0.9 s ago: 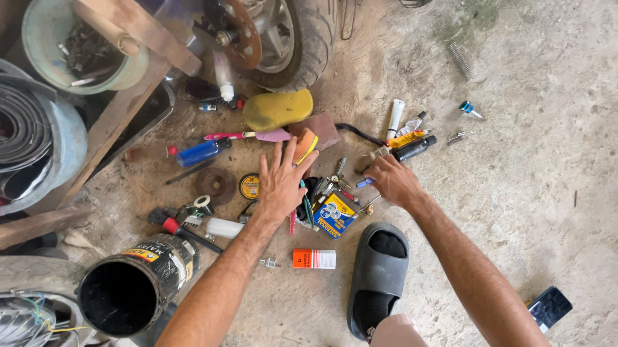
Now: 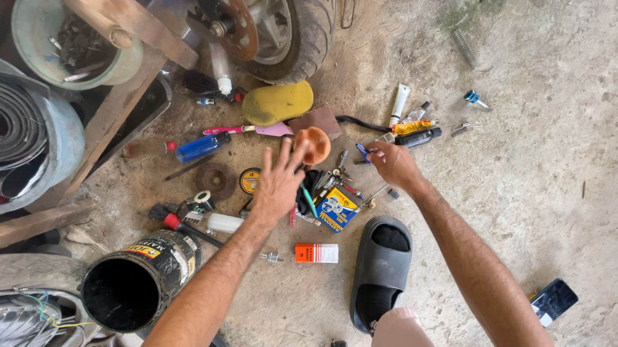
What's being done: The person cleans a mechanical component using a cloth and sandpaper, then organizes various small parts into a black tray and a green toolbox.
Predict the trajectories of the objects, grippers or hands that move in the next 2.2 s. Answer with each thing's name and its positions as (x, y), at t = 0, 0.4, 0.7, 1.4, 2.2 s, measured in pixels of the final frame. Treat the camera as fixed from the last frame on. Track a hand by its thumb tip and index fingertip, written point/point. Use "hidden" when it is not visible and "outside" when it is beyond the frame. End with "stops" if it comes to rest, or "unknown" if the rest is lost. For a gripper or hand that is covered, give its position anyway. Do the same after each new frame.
round orange and yellow polishing pad: (313, 146) (331, 158) stops
small blue plastic piece: (363, 151) (353, 141) stops
small dark cylindrical part: (393, 194) (393, 194) (385, 185) (366, 162) (228, 188)
left hand: (293, 185)/(303, 173) (281, 182)/(284, 175) (300, 181)/(304, 172) (320, 184)/(321, 169) (241, 195)/(231, 178)
right hand: (369, 156)/(367, 148) (369, 161)/(361, 147) (388, 186)/(390, 178) (369, 167)/(364, 158) (253, 174)/(256, 176)

